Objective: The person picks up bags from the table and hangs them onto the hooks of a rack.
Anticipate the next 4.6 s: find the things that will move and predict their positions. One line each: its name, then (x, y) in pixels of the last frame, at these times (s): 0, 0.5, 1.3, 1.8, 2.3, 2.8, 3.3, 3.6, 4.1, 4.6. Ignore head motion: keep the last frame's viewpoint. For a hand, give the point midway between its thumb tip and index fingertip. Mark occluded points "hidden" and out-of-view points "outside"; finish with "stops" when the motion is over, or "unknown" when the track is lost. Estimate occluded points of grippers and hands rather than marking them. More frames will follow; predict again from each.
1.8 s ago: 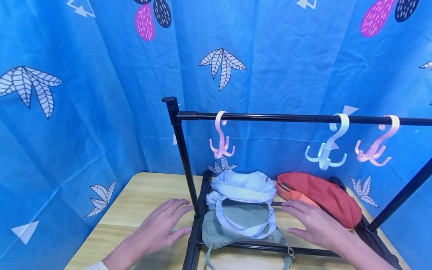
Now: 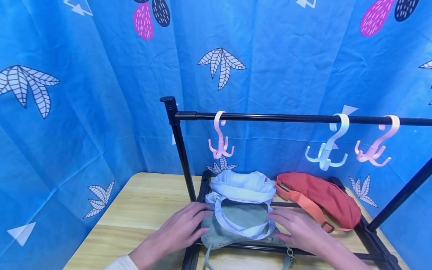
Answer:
left hand: (208, 222) (216, 224) (226, 226) (229, 229) (230, 229) (230, 227) (229, 220) (228, 217) (228, 212) (227, 204)
right hand: (268, 228) (266, 230) (262, 231) (261, 233) (262, 233) (260, 224) (262, 219) (262, 218) (264, 213) (264, 206)

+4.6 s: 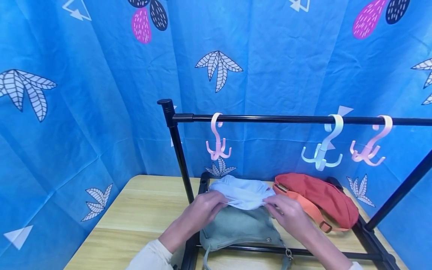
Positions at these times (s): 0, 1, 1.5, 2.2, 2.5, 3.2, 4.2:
left hand: (225, 205) (223, 193) (222, 189) (221, 184) (220, 181) (217, 175) (212, 166)
right hand: (261, 207) (261, 189) (263, 183) (264, 177) (264, 173) (265, 164) (263, 153)

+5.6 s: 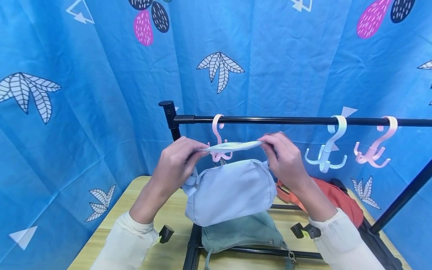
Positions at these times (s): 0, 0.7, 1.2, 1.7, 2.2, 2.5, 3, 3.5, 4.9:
right hand: (257, 141) (256, 138) (254, 138) (251, 139) (248, 138) (246, 138) (243, 139) (240, 141) (236, 136)

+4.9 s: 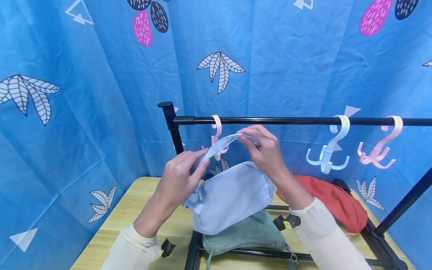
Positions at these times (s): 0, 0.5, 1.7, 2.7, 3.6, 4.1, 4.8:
left hand: (205, 157) (202, 154) (203, 162) (207, 164) (207, 164) (207, 166) (207, 174)
right hand: (236, 136) (236, 135) (236, 149) (239, 164) (244, 169) (251, 170) (260, 176)

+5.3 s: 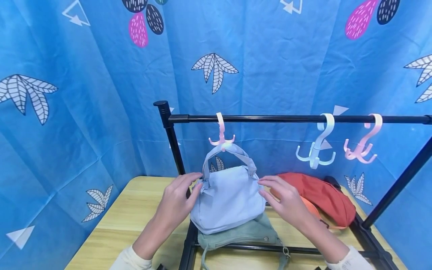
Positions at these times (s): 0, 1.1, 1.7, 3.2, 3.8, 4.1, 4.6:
left hand: (200, 181) (213, 219) (218, 242) outside outside (220, 265) (223, 256)
right hand: (257, 189) (260, 239) (264, 261) outside outside (281, 264) (285, 253)

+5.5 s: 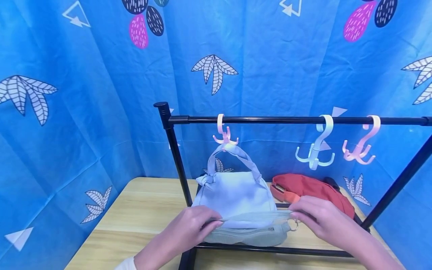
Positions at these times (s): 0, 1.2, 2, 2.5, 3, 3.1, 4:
green shoulder bag: (246, 235) (261, 230) (281, 226) (290, 222) (304, 231) (305, 230) (306, 219)
left hand: (220, 224) (237, 199) (257, 182) (268, 176) (281, 172) (283, 173) (287, 161)
right hand: (286, 217) (310, 196) (327, 178) (337, 173) (343, 163) (344, 161) (345, 152)

